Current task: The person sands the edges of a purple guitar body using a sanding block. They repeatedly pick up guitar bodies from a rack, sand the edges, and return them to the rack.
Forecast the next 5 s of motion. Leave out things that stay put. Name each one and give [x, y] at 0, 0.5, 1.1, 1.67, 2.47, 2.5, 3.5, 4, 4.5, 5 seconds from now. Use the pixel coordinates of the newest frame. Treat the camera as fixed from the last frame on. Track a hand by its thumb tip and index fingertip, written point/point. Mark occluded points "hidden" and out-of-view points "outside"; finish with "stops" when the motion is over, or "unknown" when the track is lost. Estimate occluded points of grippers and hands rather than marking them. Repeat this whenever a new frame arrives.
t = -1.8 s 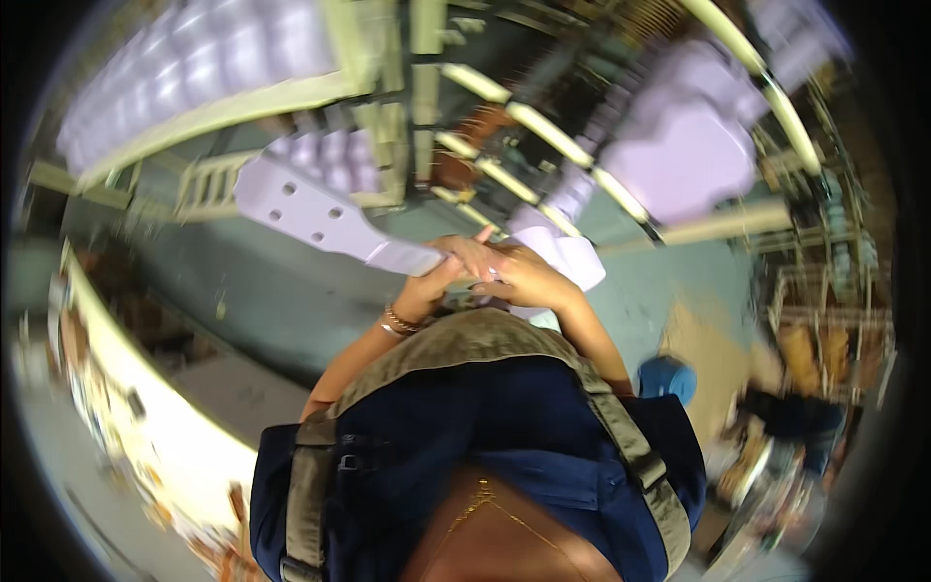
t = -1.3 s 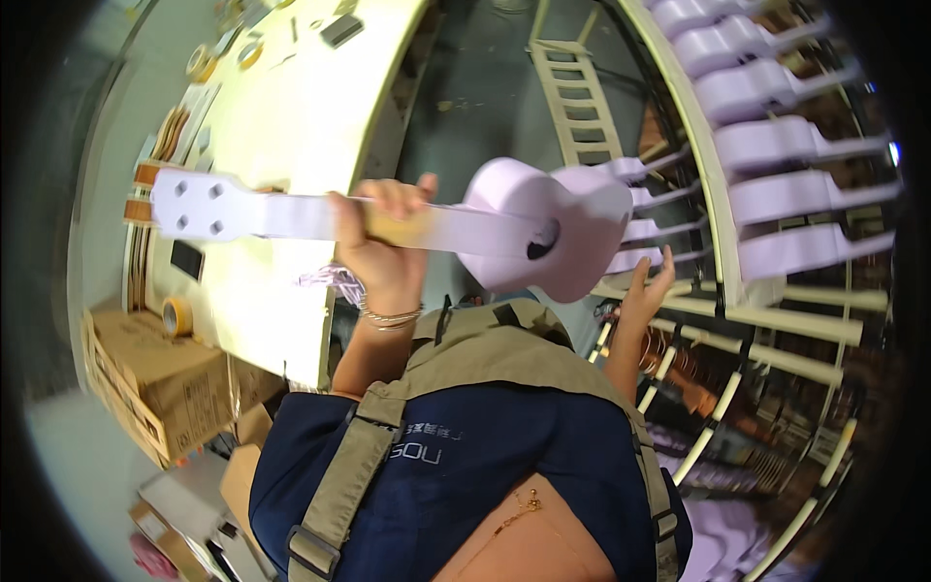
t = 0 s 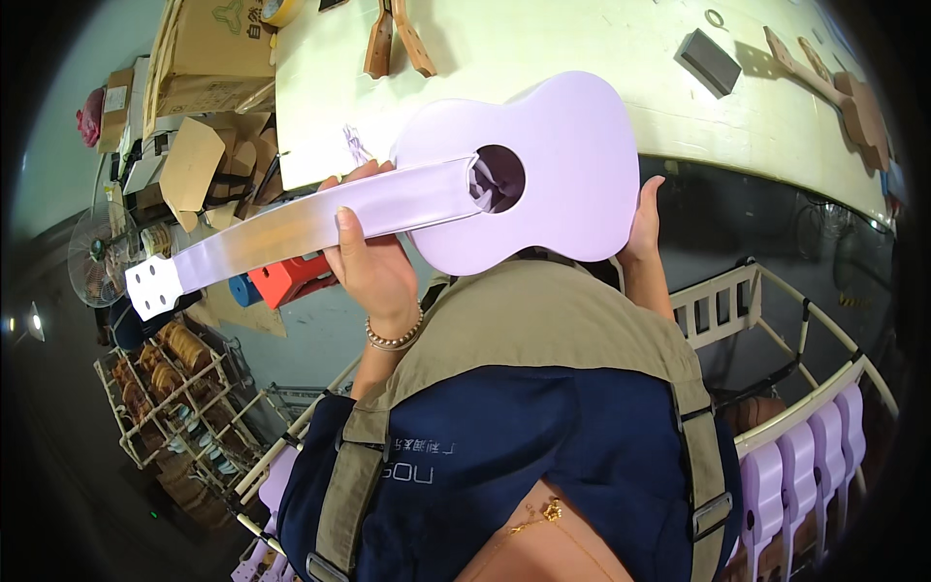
purple ukulele: [429, 192] [415, 161] [422, 172] [429, 201] [405, 238] [404, 240] [384, 214] [420, 193] [385, 165] [406, 161]
left hand: [337, 210]/[333, 176] [309, 174]/[319, 147] [318, 183]/[328, 150] [356, 264]/[331, 179] [326, 241]/[340, 223] [336, 237]/[348, 219] [300, 208]/[288, 187] [302, 207]/[312, 151] [282, 172]/[295, 142] [298, 172]/[315, 144]

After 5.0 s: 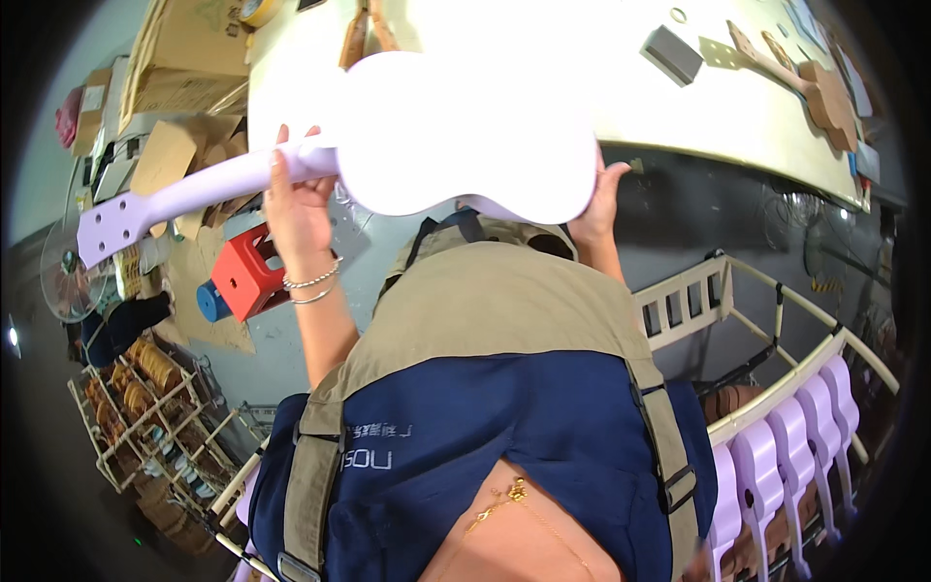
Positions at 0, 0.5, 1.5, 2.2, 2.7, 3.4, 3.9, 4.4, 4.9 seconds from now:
purple ukulele: [378, 145] [412, 156] [473, 149] [487, 154] [564, 132] [646, 164] [628, 59] outside outside
left hand: [271, 155]/[288, 131] [323, 157]/[330, 115] [326, 148]/[359, 103] [339, 160]/[348, 98] [559, 61]/[559, 65] [680, 113]/[673, 115] outside unknown
right hand: [631, 163]/[581, 128] [593, 198]/[594, 172] [636, 172]/[609, 152] [645, 180]/[600, 175] [649, 228]/[596, 245] [689, 288]/[668, 288] [590, 32]/outside outside outside

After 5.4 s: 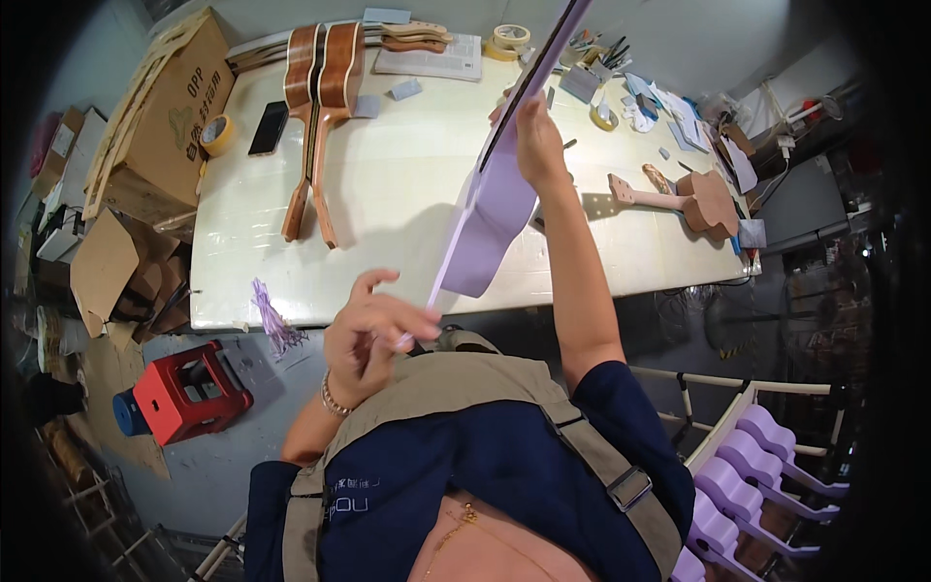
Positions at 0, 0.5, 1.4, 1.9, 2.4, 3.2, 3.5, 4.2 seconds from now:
purple ukulele: [502, 167] [560, 180] [528, 206] [495, 207] [508, 221] [546, 219] [570, 215] [568, 179]
thin purple masking tape strip: [448, 259] [290, 290] [269, 303] hidden hidden hidden hidden hidden
thin purple masking tape strip: hidden hidden hidden hidden [558, 75] [485, 180] [418, 261] [302, 333]
left hand: [402, 322]/[395, 332] [245, 274]/[252, 272] [268, 287]/[256, 284] [456, 62]/[445, 32] [521, 82]/[504, 46] [424, 183]/[417, 177] [331, 286]/[323, 286] [271, 386]/[263, 389]
right hand: [518, 101]/[510, 101] [586, 107]/[567, 98] [547, 137]/[537, 121] [486, 172]/[497, 163] [496, 197]/[503, 181] [571, 186]/[551, 158] [620, 155]/[604, 139] [608, 115]/[620, 116]

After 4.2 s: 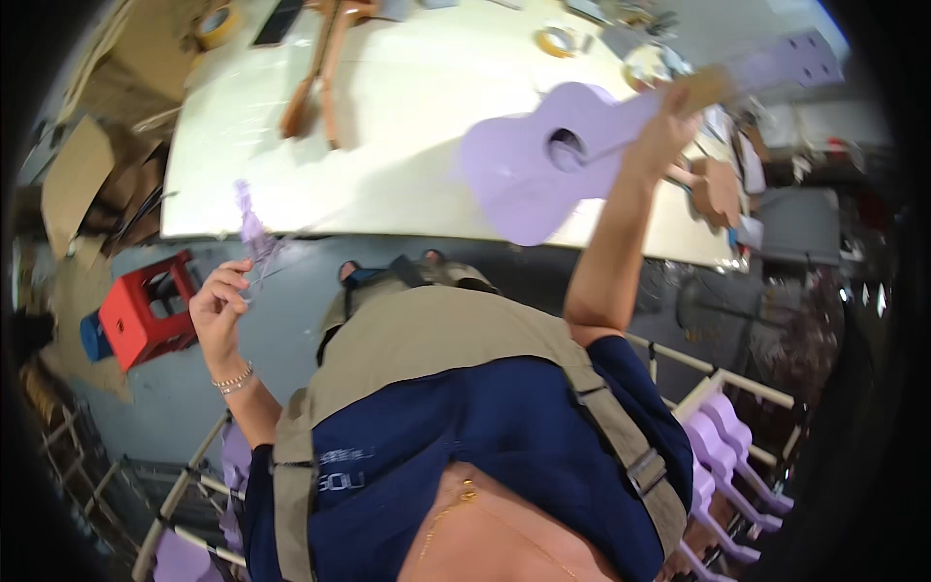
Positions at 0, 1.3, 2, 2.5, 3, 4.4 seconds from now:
purple ukulele: [611, 128] [495, 167] [501, 179] [508, 179] [511, 180] [513, 186]
small scraper knife: [536, 88] [536, 88] [536, 103] [528, 115] [565, 140] [566, 159]
left hand: [248, 299]/[239, 302] [446, 144]/[449, 147] [515, 160]/[486, 140] [518, 168]/[493, 141] [495, 138]/[491, 140] [490, 138]/[492, 143]
right hand: [670, 82]/[677, 87] [469, 110]/[466, 132] [540, 117]/[547, 120] [521, 103]/[531, 105] [544, 148]/[542, 142] [547, 163]/[541, 153]

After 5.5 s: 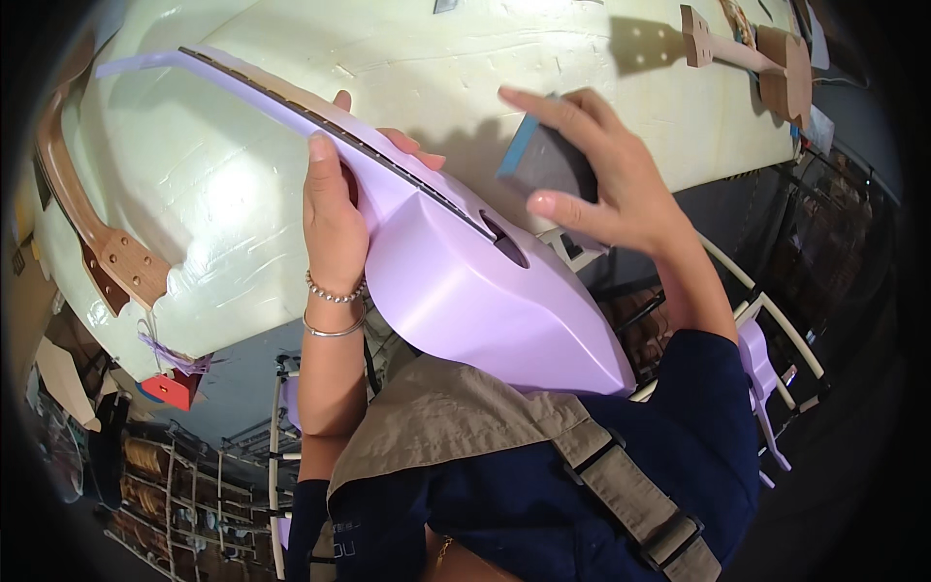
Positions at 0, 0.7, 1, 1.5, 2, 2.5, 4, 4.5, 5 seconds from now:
purple ukulele: [407, 207] [413, 204] [418, 209] [431, 209] [437, 206] [443, 207] [343, 45] [351, 67] [364, 66]
gray and blue sanding block: [550, 172] [507, 190] [473, 171] [297, 64] [289, 63] [261, 36] [624, 231] [573, 234] [546, 180]
left hand: [313, 132]/[346, 105] [304, 133]/[353, 97] [317, 130]/[362, 94] [349, 133]/[417, 115] [361, 141]/[399, 111] [365, 136]/[401, 102] [420, 71]/[438, 75] outside outside
right hand: [534, 198]/[519, 94] [476, 188]/[467, 123] [442, 146]/[431, 93] [278, 39]/[303, 5] [237, 17]/outside [244, 9]/outside [621, 184]/[619, 150] [545, 205]/[550, 172] [498, 142]/[510, 109]

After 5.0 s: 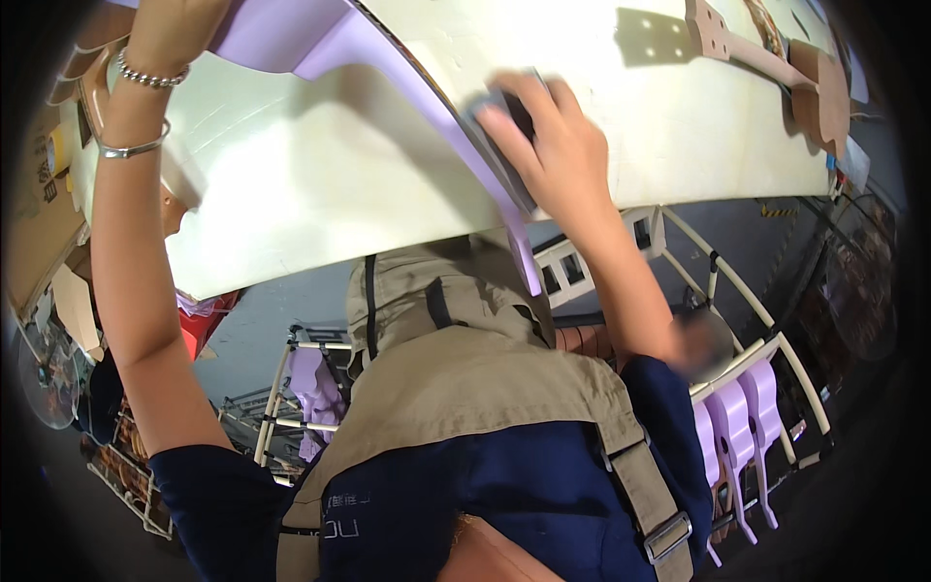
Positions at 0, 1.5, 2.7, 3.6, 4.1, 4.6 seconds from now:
purple ukulele: [327, 41] outside outside outside stops
gray and blue sanding block: [506, 145] outside outside hidden hidden hidden
right hand: [482, 118]/[501, 89] outside outside outside outside outside

